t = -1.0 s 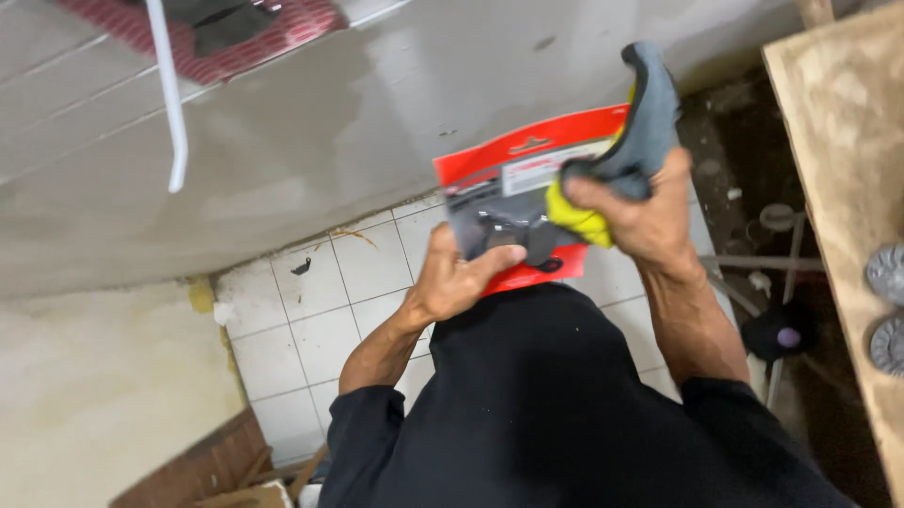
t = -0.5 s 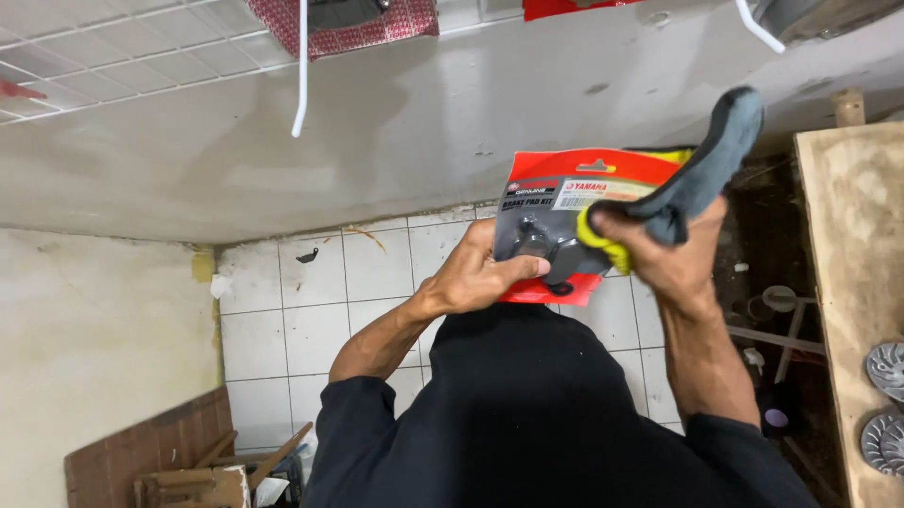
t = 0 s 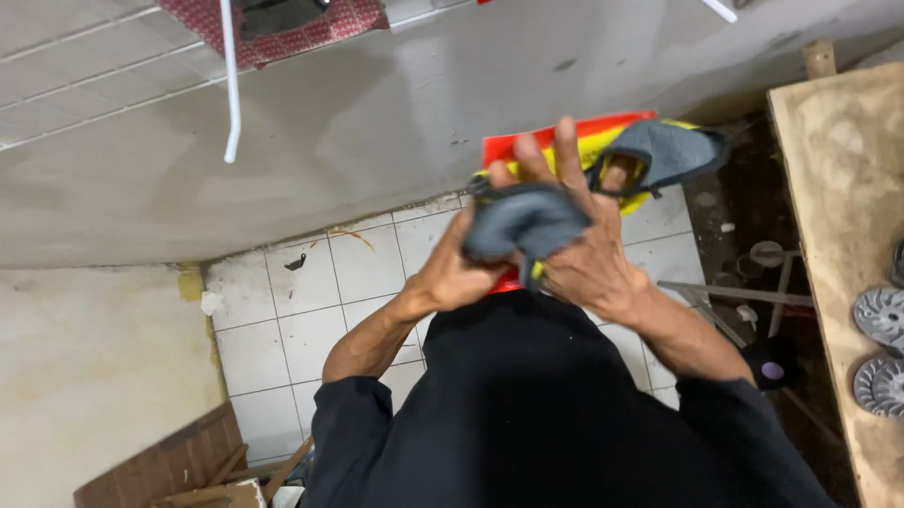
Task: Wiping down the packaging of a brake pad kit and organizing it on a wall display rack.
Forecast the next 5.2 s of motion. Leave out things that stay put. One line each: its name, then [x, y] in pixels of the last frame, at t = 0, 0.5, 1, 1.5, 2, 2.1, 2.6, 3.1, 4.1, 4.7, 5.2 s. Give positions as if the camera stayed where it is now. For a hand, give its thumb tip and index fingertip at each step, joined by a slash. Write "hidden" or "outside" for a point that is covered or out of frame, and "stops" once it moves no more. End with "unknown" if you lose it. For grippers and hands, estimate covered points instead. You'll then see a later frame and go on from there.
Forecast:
red Yamaha brake pad kit package: [554, 183] [512, 197] [524, 189] [530, 178] [542, 180] [517, 185] [499, 167] [557, 183] [596, 158] [604, 176] [600, 190]
yellow and gray cleaning cloth: [586, 183] [629, 133] [619, 159] [571, 196] [562, 200] [646, 154] [580, 225] [600, 221] [628, 219] [658, 190] [632, 227]
left hand: [514, 255]/[526, 215] [506, 252]/[504, 205] [509, 253]/[511, 207] [517, 249]/[527, 212] [514, 255]/[524, 215] [511, 254]/[512, 220] [527, 228]/[524, 228] [569, 232]/[570, 246] [598, 210]/[590, 238] [605, 230]/[587, 256] [586, 259]/[586, 255]
right hand: [503, 223]/[508, 164] [557, 159]/[574, 109] [547, 186]/[556, 162] [510, 238]/[503, 207] [524, 209]/[506, 190] [585, 175]/[577, 163] [592, 270]/[594, 246] [575, 216]/[595, 208] [602, 206]/[620, 183] [626, 179]/[650, 169] [597, 207]/[624, 202]

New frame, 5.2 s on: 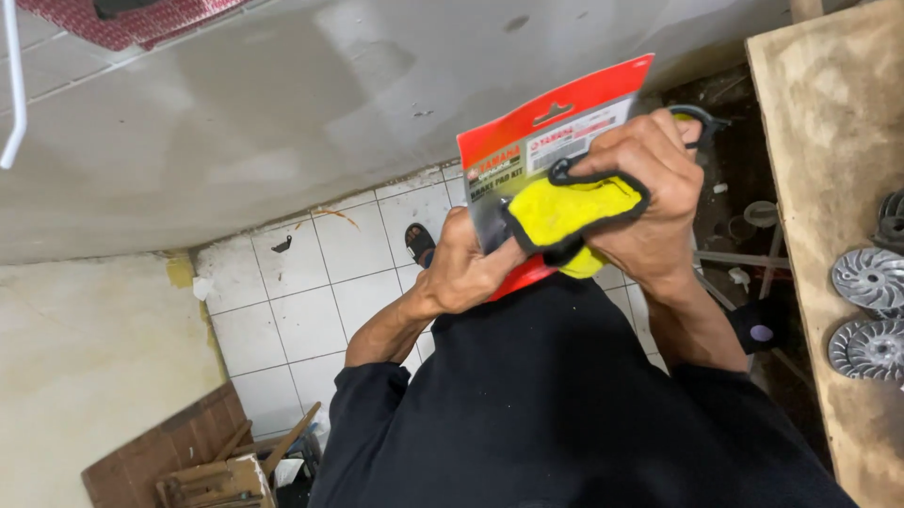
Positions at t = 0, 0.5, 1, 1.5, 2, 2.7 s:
red Yamaha brake pad kit package: [548, 167] [554, 157] [553, 159] [549, 165] [573, 158] [545, 153]
yellow and gray cleaning cloth: [582, 205] [590, 209] [577, 205] [587, 208] [565, 224] [587, 203]
left hand: [536, 241]/[536, 237] [537, 233]/[532, 234] [531, 242]/[533, 244] [530, 237]/[525, 242] [529, 246]/[527, 254] [524, 236]/[519, 247]
right hand: [545, 185]/[573, 178] [551, 199]/[593, 169] [578, 154]/[602, 150] [572, 161]/[596, 166] [582, 164]/[582, 165] [556, 183]/[597, 159]

